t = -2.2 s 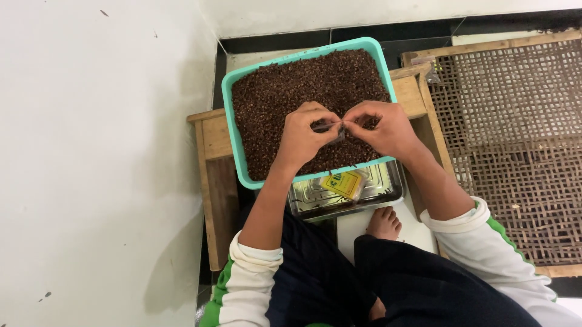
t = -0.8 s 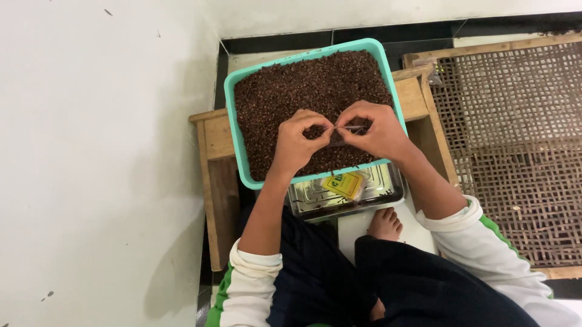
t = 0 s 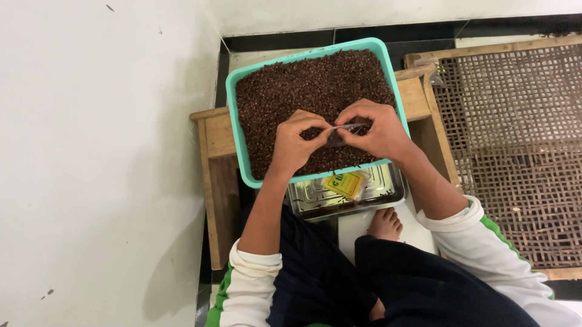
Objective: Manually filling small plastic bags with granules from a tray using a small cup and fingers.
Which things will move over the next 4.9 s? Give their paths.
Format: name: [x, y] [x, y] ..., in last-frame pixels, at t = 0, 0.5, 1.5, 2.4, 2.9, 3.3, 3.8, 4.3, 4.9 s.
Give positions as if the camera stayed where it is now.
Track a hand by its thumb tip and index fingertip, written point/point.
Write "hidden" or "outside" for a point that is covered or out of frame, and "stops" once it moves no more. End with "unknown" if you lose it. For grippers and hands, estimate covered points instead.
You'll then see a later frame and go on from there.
left hand: [328, 128]/[329, 126] [329, 129]/[329, 127] [335, 126]/[336, 123] [342, 129]/[342, 126] [341, 128]/[340, 127] [327, 128]/[327, 126] [332, 130]/[331, 130] [333, 130]/[334, 127] [325, 129]/[328, 127]

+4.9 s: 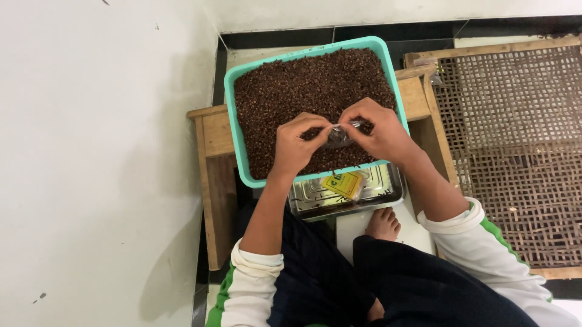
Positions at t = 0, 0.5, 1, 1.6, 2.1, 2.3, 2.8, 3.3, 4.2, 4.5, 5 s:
small clear zip bag: [339, 135] [330, 113] [334, 125] [332, 133] [334, 135] [332, 135] [334, 136] [335, 132] [337, 135] [340, 137] [340, 139]
left hand: [327, 127]/[330, 125] [330, 118]/[330, 117] [321, 112]/[323, 106] [317, 122]/[319, 116] [321, 127]/[324, 123] [322, 127]/[323, 123] [327, 123]/[330, 121] [326, 119]/[329, 118] [332, 123]/[333, 120] [337, 124]/[337, 122] [340, 123]/[338, 122]
right hand: [347, 127]/[344, 123] [325, 141]/[338, 109] [334, 139]/[333, 117] [342, 127]/[343, 118] [341, 125]/[339, 122] [340, 125]/[337, 124] [339, 122]/[336, 119] [343, 123]/[346, 123] [349, 128]/[351, 121] stops

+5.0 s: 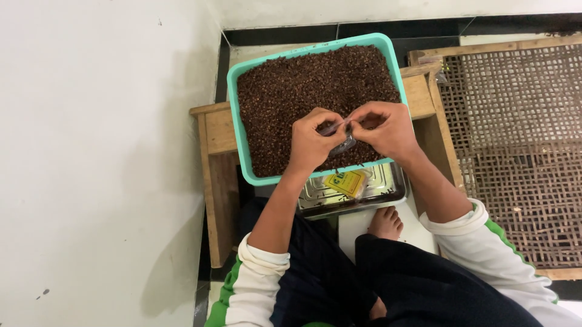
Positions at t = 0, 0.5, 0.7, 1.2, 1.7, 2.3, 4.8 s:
small clear zip bag: [343, 138] [343, 137] [342, 138] [343, 139] [345, 134] [344, 135] [456, 57]
right hand: [351, 128]/[352, 123] [354, 128]/[353, 122] [353, 130]/[352, 123] [351, 130]/[352, 124] [358, 122]/[358, 116] [354, 126]/[354, 120] [451, 66]/[462, 58]

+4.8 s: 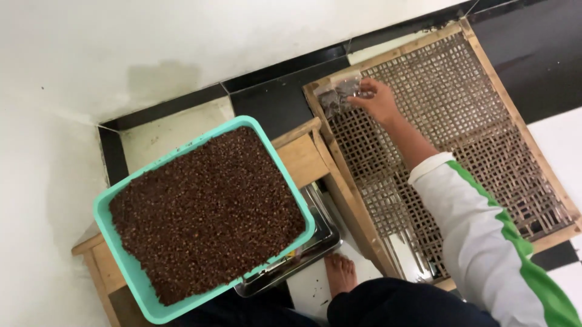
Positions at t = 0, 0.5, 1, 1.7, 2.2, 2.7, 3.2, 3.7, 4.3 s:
small clear zip bag: [348, 88] [340, 92] [344, 94] [346, 96] [344, 98] [351, 112] stops
yellow-labelled packet of plastic bags: [284, 261] [284, 261] [284, 261] [284, 261] [284, 261] [284, 261] [284, 261] [290, 264] [284, 314]
right hand: [347, 100]/[355, 86] [347, 100]/[356, 91] [350, 98]/[358, 93] [349, 108]/[353, 92] [353, 114]/[357, 94] [366, 118]/[365, 113] [296, 262]/[299, 256] [325, 325]/[325, 314] [295, 319]/[292, 304]

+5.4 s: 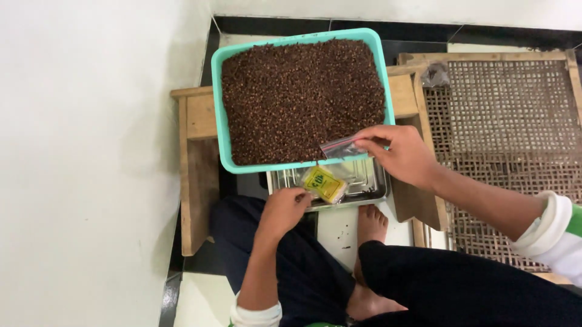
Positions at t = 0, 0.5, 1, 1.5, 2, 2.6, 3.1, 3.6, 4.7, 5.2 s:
small clear zip bag: [342, 148] [342, 152] [348, 173] [340, 176] [338, 174] [324, 118] [316, 123] [334, 125] [342, 132] [324, 135]
left hand: [308, 196]/[307, 203] [324, 153]/[329, 146] [321, 204]/[319, 207] [337, 226]/[343, 220] [330, 186]/[325, 172] [300, 147]/[289, 144] [344, 137]/[326, 117] [336, 140]/[334, 121] [356, 151]/[342, 107] [343, 143]/[329, 116]
right hand: [360, 144]/[355, 140] [352, 145]/[349, 134] [355, 175]/[358, 169] [358, 194]/[359, 190] [346, 189]/[342, 157] [346, 114]/[342, 110] [333, 129]/[338, 122] [333, 138]/[333, 131] [349, 132]/[341, 124] [338, 123]/[333, 119]

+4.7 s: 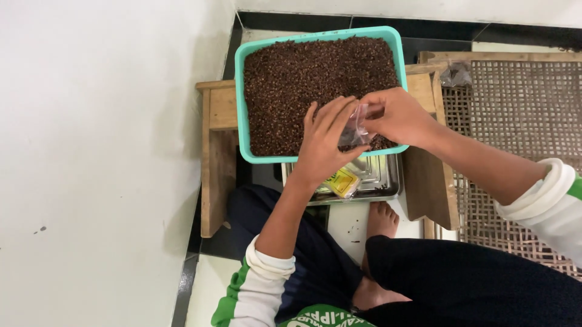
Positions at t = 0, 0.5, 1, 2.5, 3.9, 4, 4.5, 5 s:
small clear zip bag: [355, 127] [338, 129] [333, 122] [329, 105] [336, 91] stops
left hand: [368, 147]/[356, 102] [355, 138]/[343, 110] [349, 134]/[328, 97] [345, 117]/[326, 83] [347, 107]/[337, 68] [347, 108]/[335, 63] [347, 106]/[338, 71] [346, 106]/[341, 71]
right hand: [362, 127]/[355, 120] [352, 118]/[347, 115] [357, 136]/[363, 117] [359, 83]/[351, 79] [361, 74]/[356, 67] [359, 74]/[355, 69] [350, 79]/[345, 73] [373, 74]/[367, 72]

